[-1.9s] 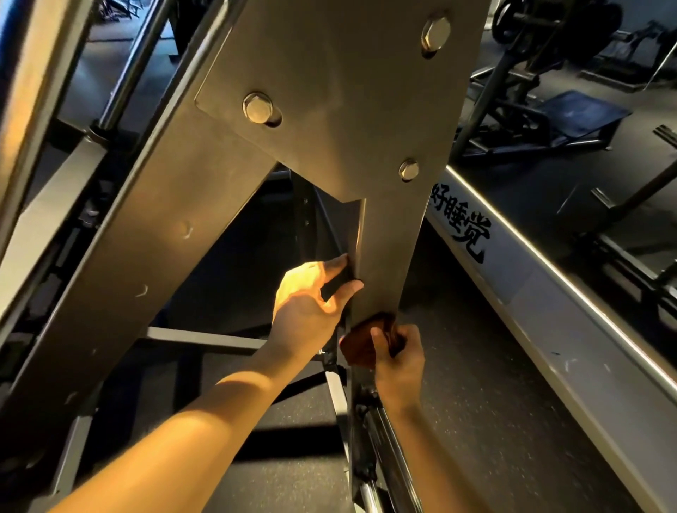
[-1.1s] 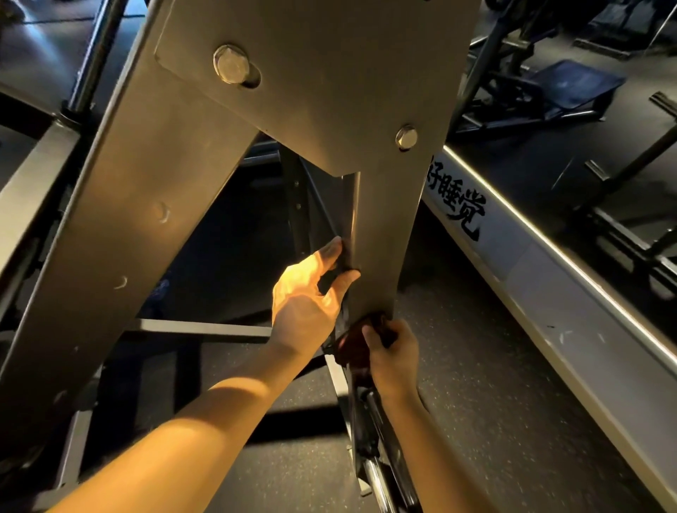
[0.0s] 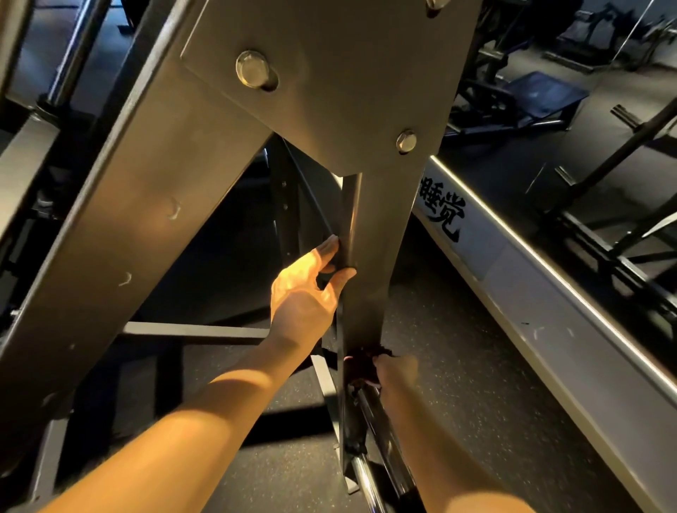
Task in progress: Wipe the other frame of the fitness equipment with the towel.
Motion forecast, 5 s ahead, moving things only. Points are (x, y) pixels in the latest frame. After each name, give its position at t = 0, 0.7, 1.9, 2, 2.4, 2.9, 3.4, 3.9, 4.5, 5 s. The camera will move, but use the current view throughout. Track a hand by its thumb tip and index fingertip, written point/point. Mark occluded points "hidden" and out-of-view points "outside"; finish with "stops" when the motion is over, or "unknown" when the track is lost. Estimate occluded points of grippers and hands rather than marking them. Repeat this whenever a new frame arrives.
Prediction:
small reddish-brown towel: (363, 366) (361, 368) (353, 277) (345, 329) (351, 404) (323, 470) (359, 410) (358, 405) (360, 419) (360, 412)
left hand: (352, 270)/(335, 242) (351, 281)/(333, 235) (293, 263)/(316, 252) (296, 281)/(314, 263) (325, 342)/(328, 325) (322, 410)/(326, 394) (342, 402)/(340, 372) (343, 401)/(340, 378) (341, 402)/(337, 384) (341, 401)/(341, 380)
right hand: (374, 361)/(380, 353) (360, 359)/(369, 358) (361, 270)/(374, 265) (352, 311)/(364, 304) (360, 403)/(349, 402) (329, 466)/(325, 473) (368, 406)/(379, 398) (366, 403)/(372, 402) (366, 414)/(367, 410) (368, 407)/(367, 404)

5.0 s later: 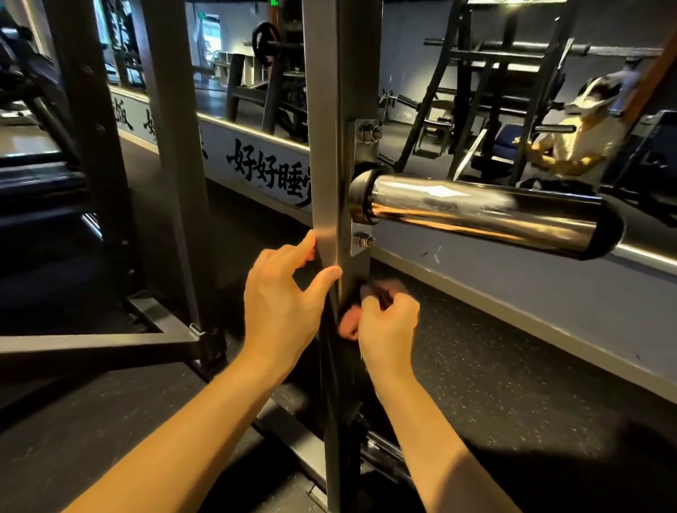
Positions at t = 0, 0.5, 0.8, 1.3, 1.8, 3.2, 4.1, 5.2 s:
small reddish-brown towel: (362, 312) (358, 310) (357, 375) (355, 416) (349, 409) (340, 398) (329, 270) (331, 206)
left hand: (337, 269)/(321, 231) (335, 278)/(316, 236) (335, 328)/(313, 283) (340, 348)/(314, 301) (339, 349)/(313, 303) (309, 354)/(318, 317) (336, 286)/(320, 257) (327, 215)/(322, 193)
right hand: (373, 291)/(368, 289) (367, 287)/(365, 288) (364, 358)/(360, 355) (365, 401)/(360, 392) (357, 385)/(350, 385) (333, 412)/(331, 403) (386, 286)/(369, 268) (388, 203)/(368, 170)

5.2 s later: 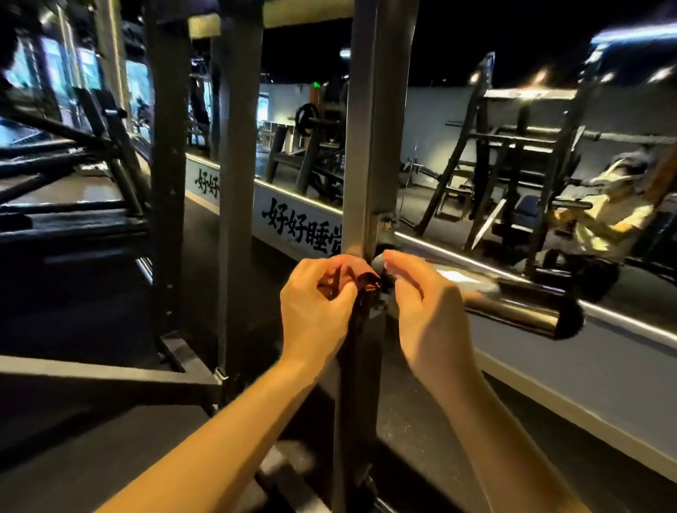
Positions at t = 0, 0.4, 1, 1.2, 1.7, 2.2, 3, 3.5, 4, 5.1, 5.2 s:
small reddish-brown towel: (355, 275) (369, 144) outside outside outside outside outside outside outside hidden hidden
left hand: (352, 281)/(349, 265) (362, 133)/(358, 117) outside outside outside unknown
right hand: (400, 278)/(386, 251) (398, 169)/(376, 171) outside outside outside outside outside outside outside unknown

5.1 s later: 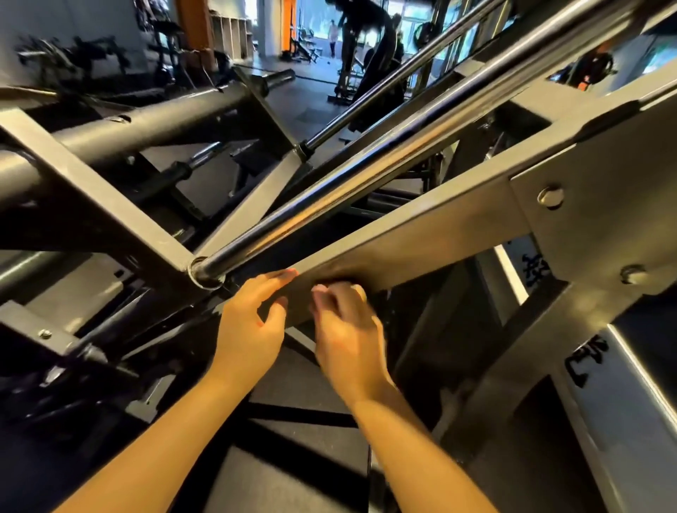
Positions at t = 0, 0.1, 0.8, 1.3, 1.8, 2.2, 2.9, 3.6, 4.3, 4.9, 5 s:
small reddish-brown towel: (320, 299) (302, 322) (299, 334) (280, 333) (265, 337) (316, 330) (286, 342) (221, 365) (259, 349) (214, 357) (212, 366)
left hand: (281, 299)/(295, 269) (264, 305)/(279, 278) (286, 330)/(275, 324) (267, 321)/(255, 314) (255, 321)/(250, 318) (305, 316)/(301, 308) (262, 327)/(261, 327) (194, 350)/(187, 350) (231, 344)/(241, 335) (190, 355)/(185, 350) (185, 361)/(179, 355)
right hand: (322, 316)/(315, 306) (307, 339)/(299, 348) (334, 332)/(327, 316) (359, 276)/(346, 246) (356, 275)/(344, 244) (352, 276)/(340, 249) (308, 300)/(296, 279) (299, 303)/(288, 279) (274, 323)/(264, 300) (266, 332)/(258, 315) (265, 333)/(257, 318)

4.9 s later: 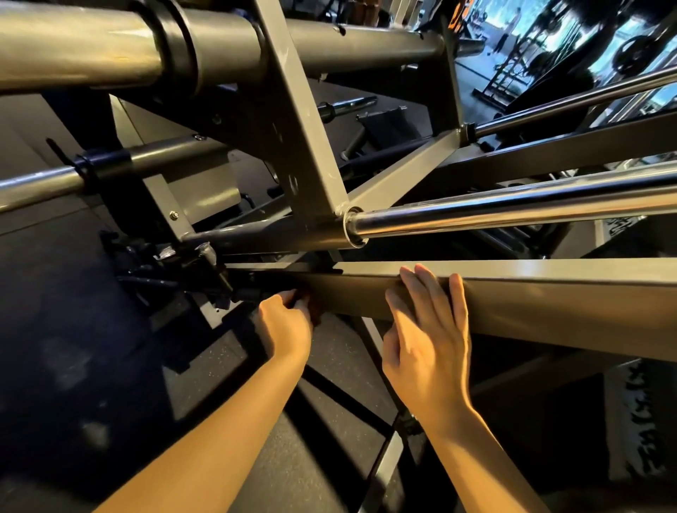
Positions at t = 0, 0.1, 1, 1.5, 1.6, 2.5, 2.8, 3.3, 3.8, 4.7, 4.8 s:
small reddish-brown towel: (311, 310) (305, 317) (354, 321) (297, 261) (296, 245) (301, 58) (327, 134) (316, 112) (303, 86) (332, 145) (337, 168)
left hand: (292, 297)/(287, 289) (285, 300)/(279, 291) (341, 290)/(345, 286) (303, 241)/(302, 214) (302, 215)/(304, 188) (273, 51)/outside (272, 51)/outside (267, 42)/outside (258, 37)/outside stops
right hand: (396, 319)/(390, 295) (395, 319)/(388, 298) (394, 321)/(384, 303) (311, 256)/(312, 241) (309, 231)/(302, 223) (298, 82)/(298, 73) (314, 151)/(315, 148) (310, 144)/(304, 117) (290, 136)/(290, 100) (309, 179)/(325, 139) (323, 203)/(333, 169)

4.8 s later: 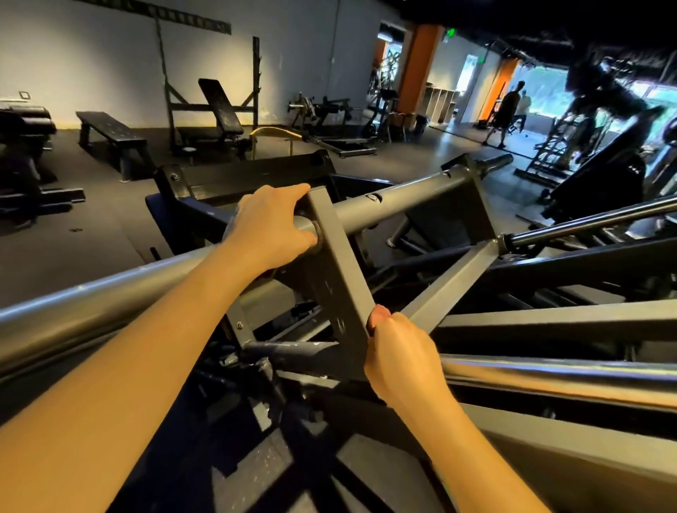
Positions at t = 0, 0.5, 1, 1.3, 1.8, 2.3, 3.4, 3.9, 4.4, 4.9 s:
small reddish-brown towel: (378, 317) (365, 376) (369, 367) (350, 365) (336, 324) (325, 302) (344, 334) (326, 301) (350, 388) (364, 391)
left hand: (317, 233)/(308, 180) (349, 361)/(339, 317) (354, 325)/(350, 332) (338, 325)/(336, 332) (325, 292)/(319, 290) (317, 282)/(306, 274) (350, 313)/(343, 307) (324, 276)/(319, 268) (361, 375)/(360, 365) (351, 382)/(358, 378)
right hand: (366, 349)/(374, 318) (360, 354)/(358, 356) (382, 322)/(378, 306) (382, 314)/(372, 286) (378, 311)/(369, 286) (377, 311)/(367, 289) (374, 312)/(367, 288) (374, 314)/(367, 287) stops

